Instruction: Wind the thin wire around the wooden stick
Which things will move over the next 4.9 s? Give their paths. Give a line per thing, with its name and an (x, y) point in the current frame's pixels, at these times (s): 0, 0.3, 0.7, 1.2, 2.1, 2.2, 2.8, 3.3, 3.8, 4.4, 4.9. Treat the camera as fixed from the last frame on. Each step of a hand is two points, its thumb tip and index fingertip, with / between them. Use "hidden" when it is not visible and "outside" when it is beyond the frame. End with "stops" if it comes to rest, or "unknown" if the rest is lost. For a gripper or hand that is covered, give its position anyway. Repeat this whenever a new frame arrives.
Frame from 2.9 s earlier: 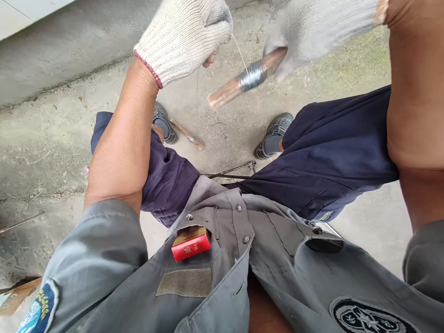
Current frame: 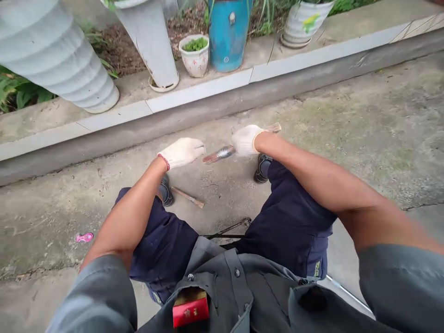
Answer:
wooden stick with coil of silver wire: (228, 152) (222, 133) (228, 142) (221, 124) (224, 130) (227, 140) (224, 122) (221, 142) (224, 148) (225, 133) (221, 135)
short flat wooden stick: (189, 197) (190, 195) (191, 192) (192, 191) (192, 196) (191, 197) (191, 194) (195, 199) (201, 199) (209, 202) (215, 206)
left hand: (203, 151)/(196, 159) (212, 144)/(208, 155) (209, 147)/(205, 157) (214, 150)/(210, 160) (213, 153)/(205, 163) (211, 153)/(204, 162) (212, 150)/(207, 159) (212, 152)/(205, 161) (205, 151)/(200, 160) (207, 150)/(204, 159) (217, 151)/(210, 162)
right hand: (237, 155)/(238, 150) (223, 148)/(230, 145) (238, 146)/(239, 143) (224, 139)/(232, 137) (230, 139)/(235, 137) (239, 146)/(239, 144) (226, 138)/(233, 138) (225, 156)/(233, 151) (237, 150)/(236, 148) (239, 141)/(242, 137) (229, 155)/(235, 152)

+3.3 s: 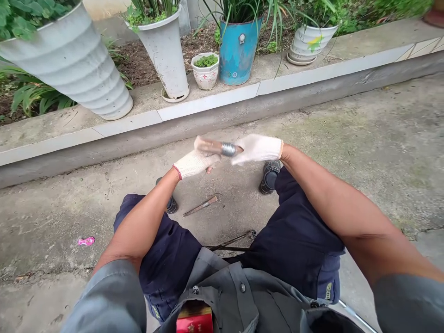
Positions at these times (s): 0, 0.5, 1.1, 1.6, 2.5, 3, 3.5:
wooden stick with coil of silver wire: (229, 150) (231, 156) (234, 142) (230, 143) hidden hidden (231, 143)
short flat wooden stick: (201, 205) (207, 206) (215, 209) (221, 214) (237, 215) (236, 214) (233, 208)
left hand: (220, 159)/(213, 168) (213, 158)/(208, 166) (215, 157)/(212, 166) (225, 158)/(218, 169) (224, 161)/(221, 170) (219, 166)/(208, 173) (220, 169)/(207, 179)
right hand: (233, 164)/(240, 159) (245, 158)/(243, 156) (247, 150)/(250, 146) (237, 163)/(243, 160) unknown

